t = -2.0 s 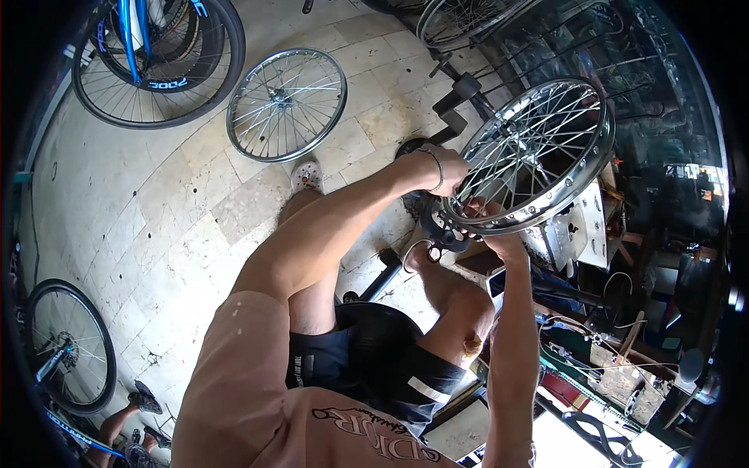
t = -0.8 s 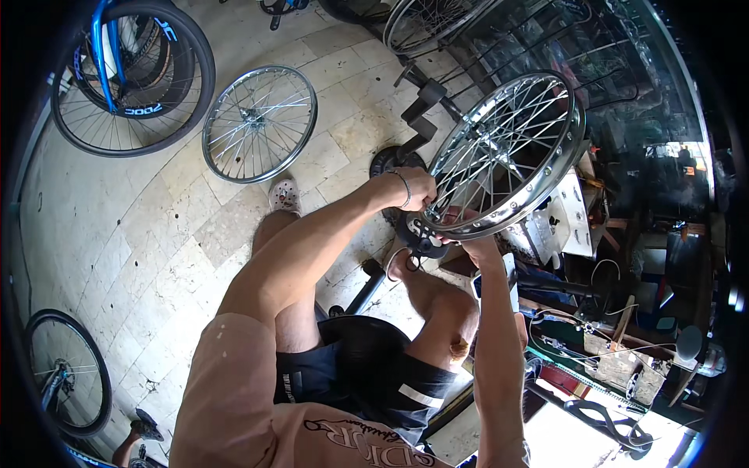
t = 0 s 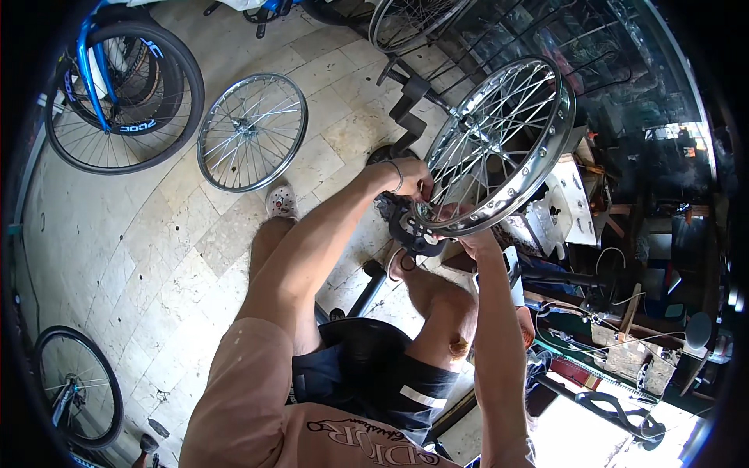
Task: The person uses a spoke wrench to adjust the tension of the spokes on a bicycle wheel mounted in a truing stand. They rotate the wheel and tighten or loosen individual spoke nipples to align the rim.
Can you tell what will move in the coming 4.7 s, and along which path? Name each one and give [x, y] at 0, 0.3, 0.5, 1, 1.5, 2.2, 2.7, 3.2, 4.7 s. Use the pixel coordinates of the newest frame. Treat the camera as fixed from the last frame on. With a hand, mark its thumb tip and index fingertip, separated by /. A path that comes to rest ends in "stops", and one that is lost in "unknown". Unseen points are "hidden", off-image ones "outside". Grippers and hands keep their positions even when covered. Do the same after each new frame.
small metal spoke wrench: [421, 199] [436, 209] [441, 212] [430, 203] [428, 203] [421, 202] [418, 208] [419, 209] [428, 210]

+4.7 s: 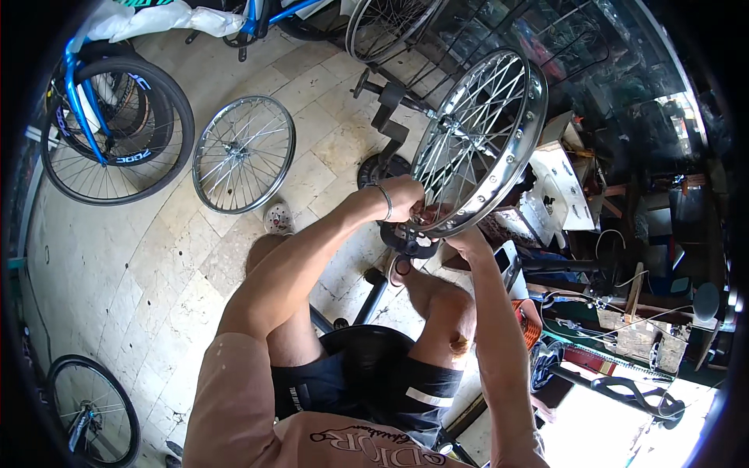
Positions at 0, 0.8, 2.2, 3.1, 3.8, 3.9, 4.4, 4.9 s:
small metal spoke wrench: [418, 213] [433, 214] hidden [420, 213] [416, 214] [409, 211] stops
left hand: [410, 210]/[409, 209] [415, 209]/[417, 209] [421, 214]/[420, 213] [413, 219]/[420, 212] [418, 222]/[412, 212] [412, 218]/[406, 206] [406, 202]/[411, 203] [418, 212]/[417, 210]
right hand: [423, 232]/[423, 214] [433, 239]/[434, 219] [434, 223]/[433, 206] [435, 225]/[435, 218] [435, 223]/[438, 216] [432, 225]/[433, 214] [434, 221]/[434, 213] [436, 233]/[434, 216]

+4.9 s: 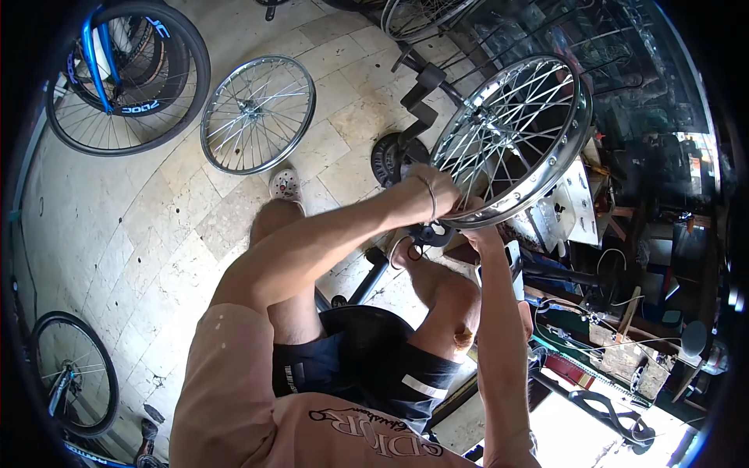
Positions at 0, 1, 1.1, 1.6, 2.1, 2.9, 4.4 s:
left hand: [432, 196]/[430, 193] [418, 183]/[421, 182] [411, 187]/[416, 185] [411, 196]/[414, 190] [428, 208]/[421, 209] [418, 198]/[421, 194] [425, 190]/[432, 186]

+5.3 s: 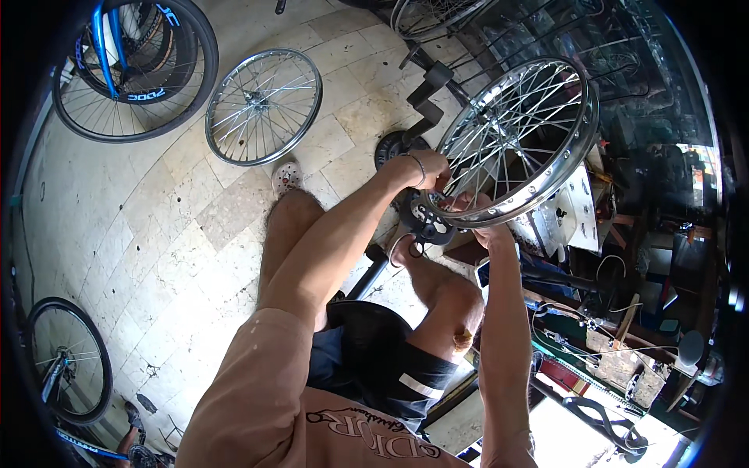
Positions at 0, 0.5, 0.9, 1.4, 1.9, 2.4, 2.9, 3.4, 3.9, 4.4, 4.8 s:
small metal spoke wrench: [439, 193] [450, 203] [425, 187] [433, 196] [460, 210] [437, 197] [434, 194] [432, 191] [434, 194] [436, 196] [443, 198]
left hand: [429, 185]/[436, 188] [428, 201]/[432, 201] [413, 178]/[419, 180] [427, 197]/[433, 195] [441, 205]/[443, 204] [428, 197]/[434, 193] [437, 202]/[434, 201] [425, 194]/[434, 194] [444, 202]/[443, 199] [428, 196]/[431, 191] [434, 197]/[440, 195]
right hand: [458, 210]/[457, 200] [447, 217]/[447, 202] [445, 211]/[443, 198] [448, 216]/[447, 208] [454, 223]/[453, 214] [447, 220]/[452, 200] [440, 214]/[444, 202] [455, 204]/[453, 200] [450, 215]/[449, 200] [449, 221]/[451, 201] [449, 217]/[450, 211]

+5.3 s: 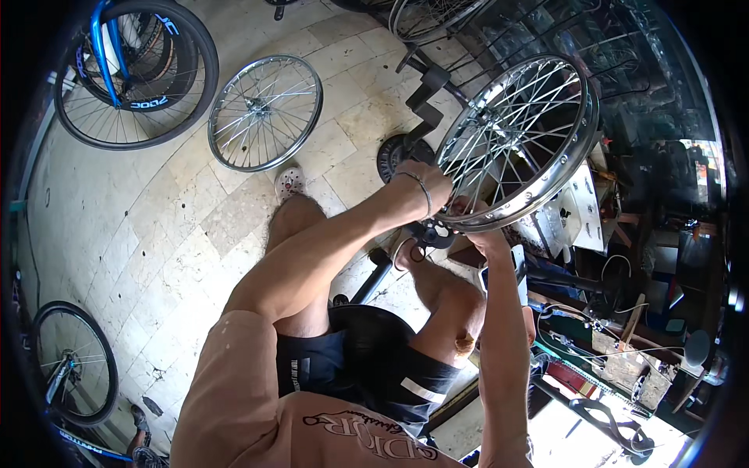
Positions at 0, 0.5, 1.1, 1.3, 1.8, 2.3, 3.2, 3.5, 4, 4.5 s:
small metal spoke wrench: [445, 207] [417, 185] [420, 187] [425, 189] [434, 192] [428, 195] [430, 189] [441, 199] [436, 192] [438, 201]
left hand: [430, 198]/[424, 199] [406, 179]/[410, 180] [413, 184]/[417, 183] [420, 186]/[425, 186] [427, 184]/[429, 184] [419, 187]/[423, 188] [427, 189]/[434, 187] [428, 192]/[428, 190] [430, 190]/[436, 188] [424, 194]/[424, 195]
right hand: [450, 222]/[449, 207] [450, 214]/[448, 204] [451, 226]/[449, 208] [453, 225]/[451, 209] [457, 225]/[454, 209] [460, 207]/[452, 199] [483, 205]/[461, 201] [459, 211]/[451, 203] [466, 202]/[456, 201] [444, 209]/[443, 203]

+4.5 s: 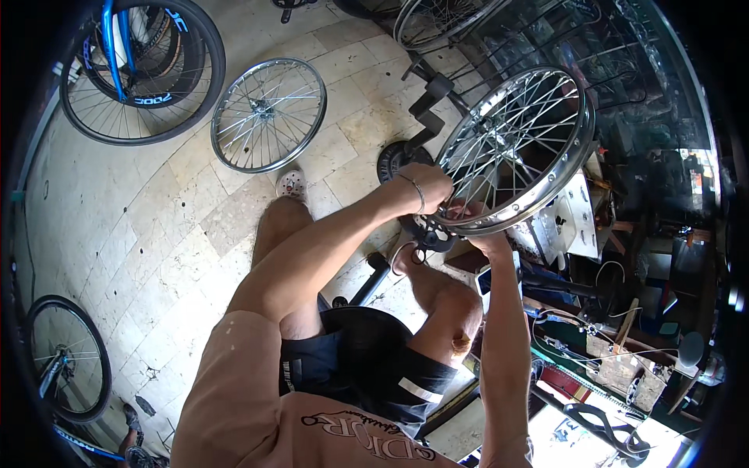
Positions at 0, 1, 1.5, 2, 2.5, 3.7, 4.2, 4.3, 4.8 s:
chrome spoked bicycle wheel: [514, 149] [517, 151] [516, 149] [519, 152] [508, 145] [499, 152] [502, 136] [494, 129] [489, 142]
small metal spoke wrench: [444, 207] [441, 198] [450, 188] [459, 178] [455, 194] hidden hidden hidden hidden
left hand: [430, 199]/[430, 201] [435, 201]/[442, 198] [442, 211]/[444, 210] [459, 181]/[452, 177] [451, 198]/[452, 198] [437, 209]/[443, 205] [431, 206]/[436, 207] [434, 192]/[437, 192] [425, 200]/[430, 197]
right hand: [449, 215]/[447, 210] [451, 223]/[456, 211] [452, 223]/[456, 206] [486, 339]/[491, 335] [460, 356]/[469, 347] [439, 384]/[446, 380] [580, 431]/[578, 400] [551, 455]/[555, 431] [489, 397]/[490, 382]

